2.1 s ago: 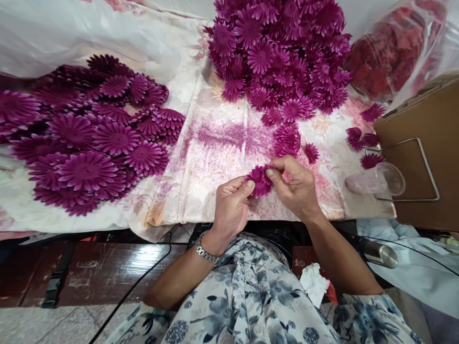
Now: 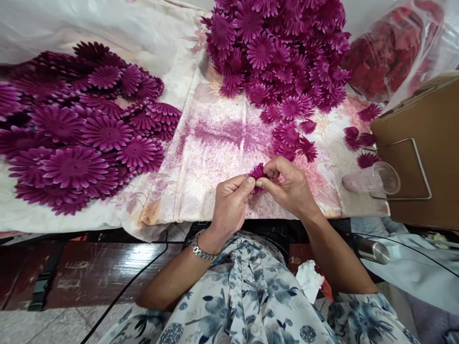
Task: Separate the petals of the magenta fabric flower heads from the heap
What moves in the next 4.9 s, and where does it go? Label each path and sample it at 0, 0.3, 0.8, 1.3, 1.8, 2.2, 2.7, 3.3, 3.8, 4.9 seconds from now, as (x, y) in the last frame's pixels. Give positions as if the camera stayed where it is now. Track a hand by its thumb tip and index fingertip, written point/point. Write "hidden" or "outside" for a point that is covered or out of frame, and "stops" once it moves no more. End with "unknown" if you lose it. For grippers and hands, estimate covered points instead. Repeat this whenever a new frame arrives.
left hand: (262, 176)/(260, 190) (260, 178)/(255, 193) (263, 177)/(259, 194) (257, 177)/(250, 190) (261, 176)/(256, 196) (258, 178)/(253, 193) (261, 179)/(257, 197) (259, 175)/(256, 194) stops
right hand: (254, 180)/(264, 180) (276, 167)/(277, 172) (256, 179)/(264, 182) (292, 157)/(290, 159) (261, 178)/(266, 181) (307, 149)/(303, 153) (258, 179)/(264, 185) (262, 176)/(268, 176) (310, 145)/(311, 141) (263, 170)/(267, 177)

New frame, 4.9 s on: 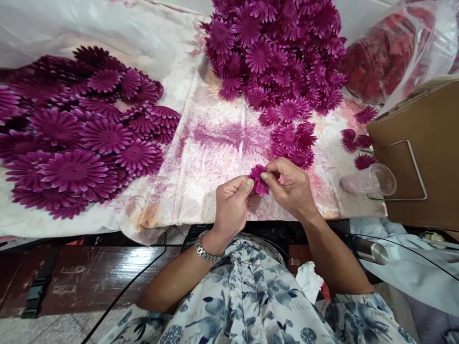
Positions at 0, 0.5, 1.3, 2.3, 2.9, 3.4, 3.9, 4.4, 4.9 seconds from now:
left hand: (259, 179)/(255, 194) (258, 177)/(255, 193) (259, 178)/(255, 194) (257, 176)/(253, 192) (257, 179)/(257, 186) (257, 180)/(259, 187) (254, 180)/(249, 200) (248, 178)/(253, 190) (250, 179)/(254, 186)
right hand: (261, 173)/(265, 180) (254, 179)/(261, 182) (266, 168)/(267, 179) (297, 143)/(301, 130) (300, 144)/(297, 141) (255, 180)/(255, 181) (266, 175)/(261, 177) (294, 153)/(289, 150) (299, 154)/(294, 152)

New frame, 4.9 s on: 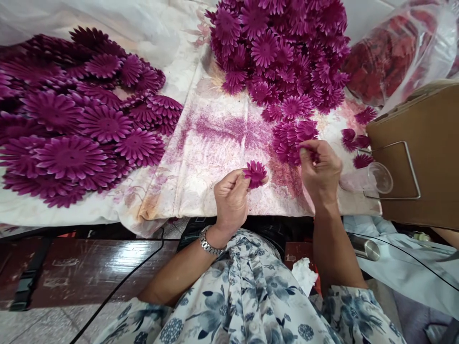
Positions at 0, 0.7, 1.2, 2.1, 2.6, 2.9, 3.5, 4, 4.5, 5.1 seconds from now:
small stack of magenta fabric petals: (255, 174) (258, 171) (261, 173) (256, 170) (261, 175) (266, 173) (269, 174) (264, 178) (260, 177) (265, 169)
single magenta petal layer: hidden hidden hidden hidden hidden hidden hidden hidden (270, 174) (327, 154)
left hand: (254, 172)/(258, 179) (255, 171)/(258, 174) (258, 175)/(260, 180) (256, 171)/(259, 171) (261, 175)/(254, 166) (263, 177)/(255, 164) (262, 175)/(264, 172) (265, 182)/(261, 182) (255, 180)/(252, 184) (264, 167)/(261, 172)
right hand: (303, 149)/(297, 147) (276, 161)/(280, 160) (268, 171)/(267, 178) (257, 175)/(257, 172) (261, 177)/(271, 164) (267, 174)/(267, 155) (272, 174)/(269, 159) (265, 179)/(273, 159) (276, 175)/(275, 176) (334, 157)/(328, 160)

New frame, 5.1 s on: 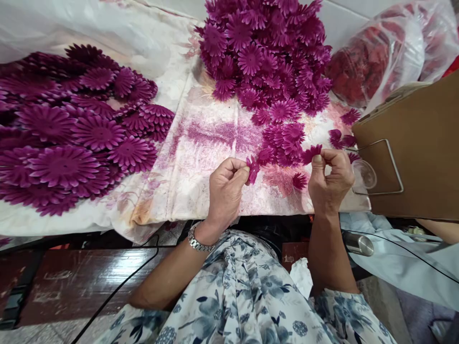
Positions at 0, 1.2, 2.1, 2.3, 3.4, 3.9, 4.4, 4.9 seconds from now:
left hand: (251, 168)/(248, 173) (223, 197)/(235, 196) (110, 215)/(132, 204) (109, 204)/(124, 193) (190, 142)/(208, 185) (230, 146)/(224, 122) (234, 144)/(234, 112) (228, 137)/(236, 117)
right hand: (317, 157)/(312, 159) (274, 149)/(287, 121) (124, 162)/(123, 152) (118, 139)/(127, 143) (258, 182)/(252, 178) (229, 124)/(202, 104) (257, 120)/(238, 100) (246, 137)/(238, 111)

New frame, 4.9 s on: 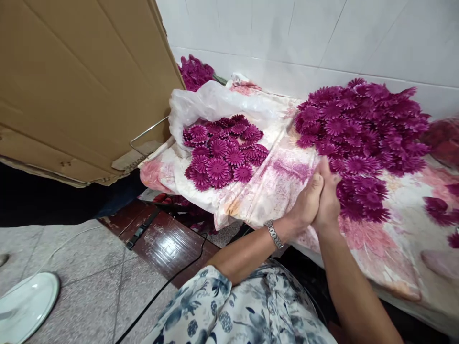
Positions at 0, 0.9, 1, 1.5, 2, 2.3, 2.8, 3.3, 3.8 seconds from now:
ruffled magenta fabric flower head: hidden hidden hidden hidden hidden (308, 183) (322, 193) hidden hidden
left hand: (318, 175)/(322, 162) (320, 163)/(326, 153) (325, 169)/(343, 160) (324, 168)/(341, 160) (325, 168)/(337, 166) (302, 167)/(312, 168) (311, 176)/(324, 173) (316, 189)/(323, 190) (313, 184)/(328, 176)

